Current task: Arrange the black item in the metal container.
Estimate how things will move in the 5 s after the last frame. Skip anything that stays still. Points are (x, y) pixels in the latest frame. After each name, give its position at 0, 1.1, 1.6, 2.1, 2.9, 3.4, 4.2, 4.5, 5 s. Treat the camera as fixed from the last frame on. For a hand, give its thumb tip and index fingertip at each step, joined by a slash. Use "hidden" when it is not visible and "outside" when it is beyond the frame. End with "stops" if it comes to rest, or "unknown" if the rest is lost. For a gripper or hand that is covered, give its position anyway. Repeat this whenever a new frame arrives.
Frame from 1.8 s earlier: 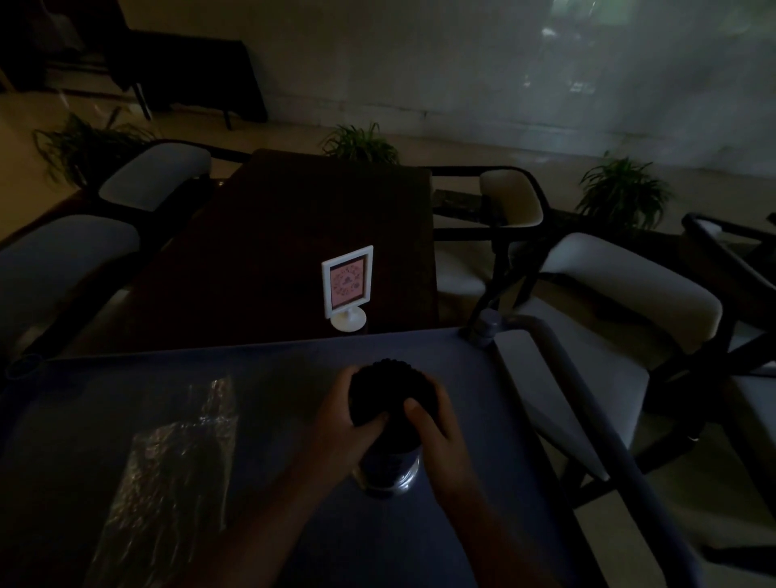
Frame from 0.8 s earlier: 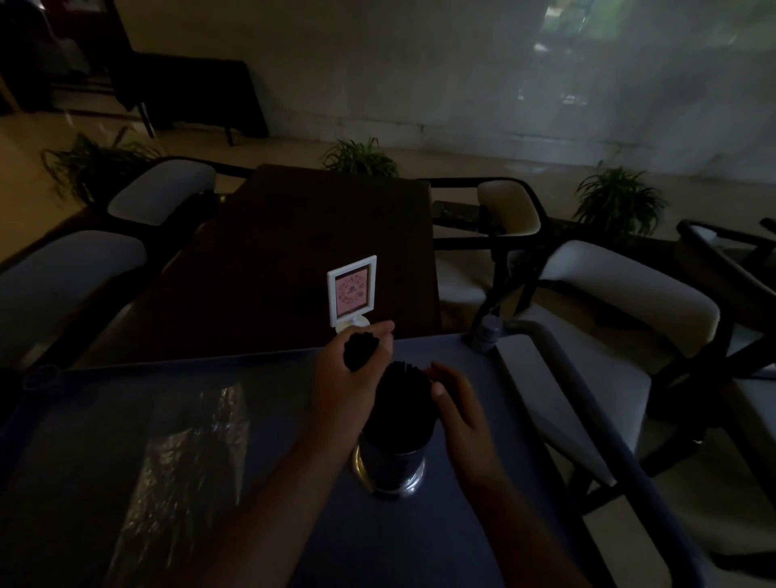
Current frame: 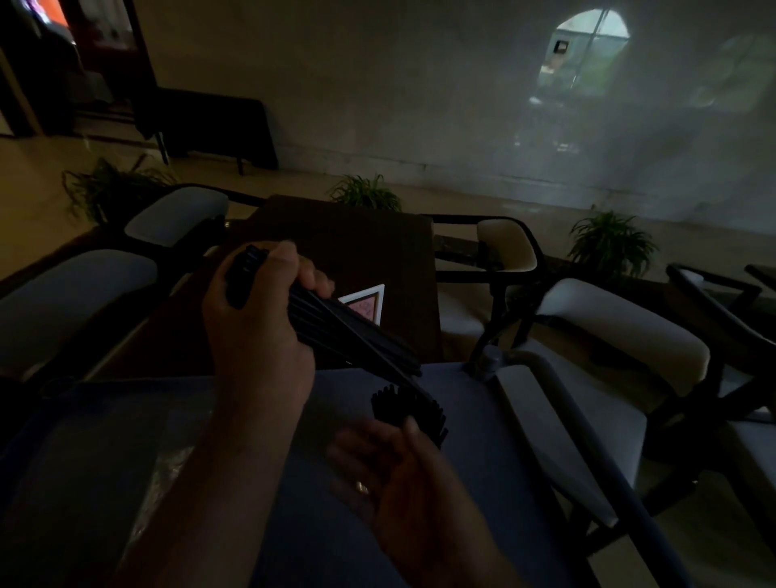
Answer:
bundle of black straws: (325, 320) (412, 403) (442, 419) (432, 424) (470, 479) (454, 433) (436, 410) (417, 414) (410, 419)
left hand: (295, 249)/(294, 261) (372, 425)/(398, 418) (391, 427)/(416, 428) (388, 429)/(408, 429) (345, 378)/(357, 374) (393, 382)/(402, 385) (394, 387)/(402, 388) stops
right hand: (391, 423)/(351, 425) (403, 341)/(409, 327) (451, 358)/(447, 344) (437, 377)/(440, 372) (493, 409)/(502, 423) (476, 390)/(480, 403) (417, 401)/(431, 381) (409, 415)/(423, 388) (404, 439)/(433, 393)

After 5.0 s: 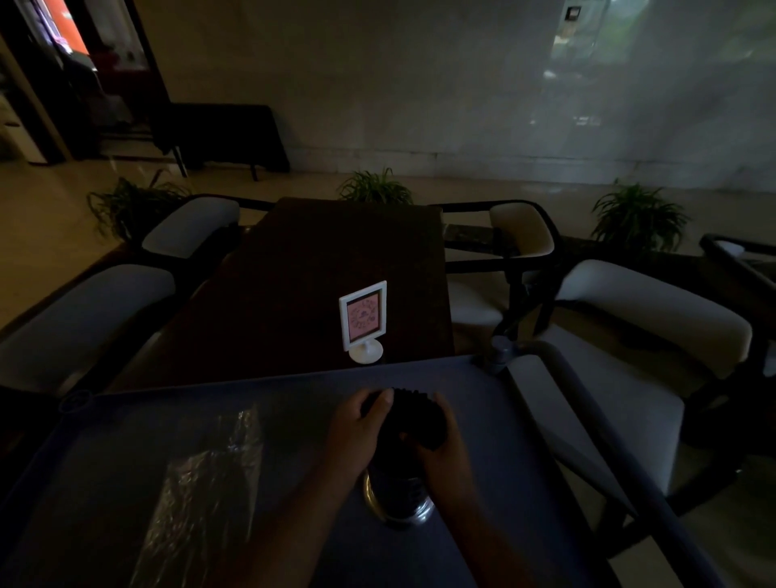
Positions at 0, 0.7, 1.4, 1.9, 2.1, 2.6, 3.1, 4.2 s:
bundle of black straws: (407, 419) (399, 425) (400, 423) (370, 409) (356, 393) (337, 380) (301, 353) (308, 364)
left hand: (390, 390)/(397, 394) (390, 455)/(378, 418) (400, 434)/(395, 418) (395, 398)/(394, 381) (381, 378)/(380, 360) (345, 333)/(346, 335) (285, 297)/(269, 294) (274, 305)/(260, 314)
right hand: (403, 440)/(432, 391) (404, 446)/(406, 426) (406, 441)/(402, 425) (404, 442)/(406, 419) (402, 446)/(410, 414) (404, 445)/(445, 390) (401, 446)/(440, 390) (442, 387)/(379, 372)

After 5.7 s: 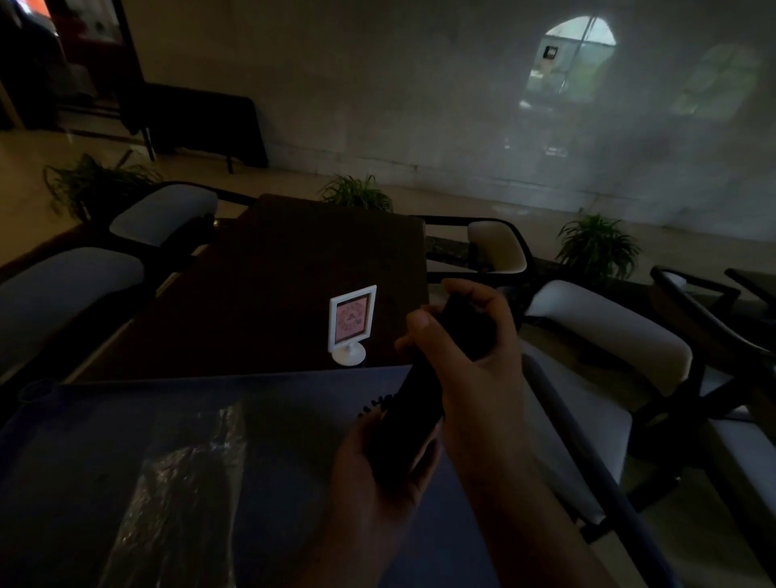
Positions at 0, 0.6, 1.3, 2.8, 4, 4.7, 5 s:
bundle of black straws: (427, 388) (454, 467) (442, 427) (397, 432) (402, 413) (410, 399) (414, 403)
left hand: (386, 410)/(419, 410) (394, 490)/(401, 490) (390, 398)/(400, 401) (402, 486)/(381, 419) (396, 430)/(389, 401) (414, 431)/(394, 390) (353, 442)/(339, 397)
right hand: (413, 318)/(447, 286) (496, 373)/(502, 387) (462, 387)/(471, 403) (396, 485)/(413, 420) (399, 433)/(410, 401) (428, 429)/(441, 379) (439, 432)/(461, 386)

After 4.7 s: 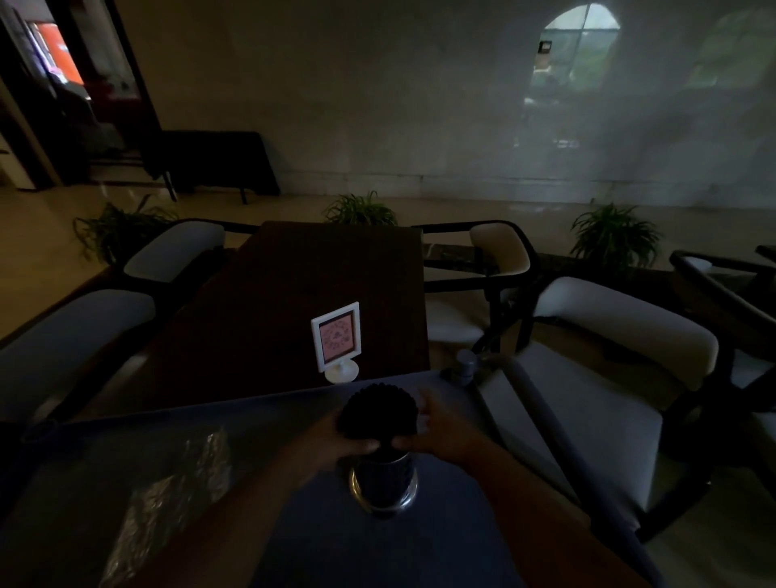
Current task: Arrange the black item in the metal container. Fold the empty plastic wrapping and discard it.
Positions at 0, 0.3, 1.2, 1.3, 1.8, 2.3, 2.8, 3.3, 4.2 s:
clear plastic wrapping: (170, 503) (170, 503) (170, 503) (157, 553) (175, 555) (138, 528) (110, 505) (88, 508) (57, 529)
left hand: (380, 449)/(366, 407) (302, 466)/(302, 419) (99, 522)/(106, 523) (108, 530)/(106, 536) (119, 571)/(112, 577) (76, 532)/(85, 537) (33, 511)/(23, 467) (12, 521)/(2, 490) outside
right hand: (396, 446)/(415, 393) (392, 450)/(419, 401) (215, 510)/(207, 508) (219, 515)/(218, 517) (212, 548)/(214, 549) (189, 505)/(179, 505) (165, 496)/(179, 442) (168, 505)/(156, 450) (117, 471)/(129, 466)

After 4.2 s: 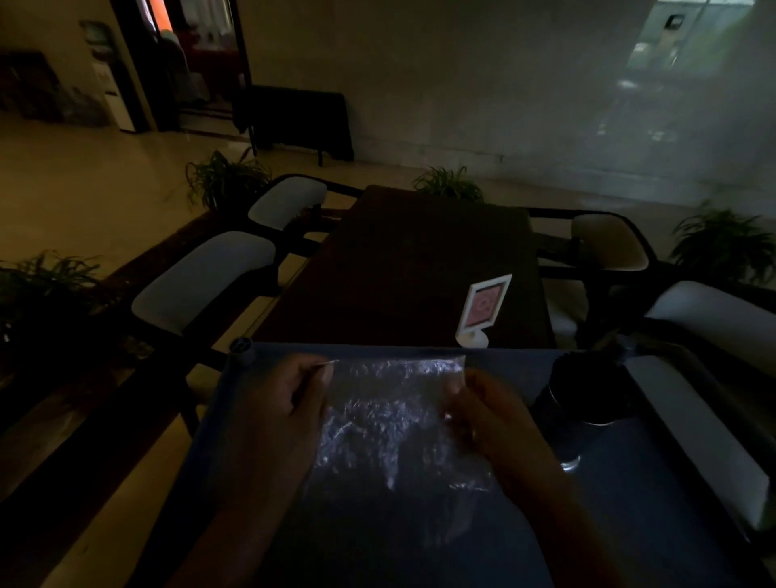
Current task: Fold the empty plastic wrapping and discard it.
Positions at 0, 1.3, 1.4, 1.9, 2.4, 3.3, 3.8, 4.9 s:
clear plastic wrapping: (394, 424) (410, 425) (401, 420) (384, 445) (385, 401) (401, 427) (363, 442) outside
left hand: (326, 368)/(334, 368) (334, 399)/(344, 425) (349, 401)/(350, 424) (381, 438)/(387, 427) (375, 394)/(382, 379) (362, 413)/(366, 408) (340, 426)/(344, 421) outside
right hand: (447, 386)/(434, 384) (475, 386)/(464, 409) (449, 401)/(456, 412) (421, 398)/(407, 358) (420, 394)/(400, 398) (441, 405)/(424, 396) (417, 418)/(403, 432) outside

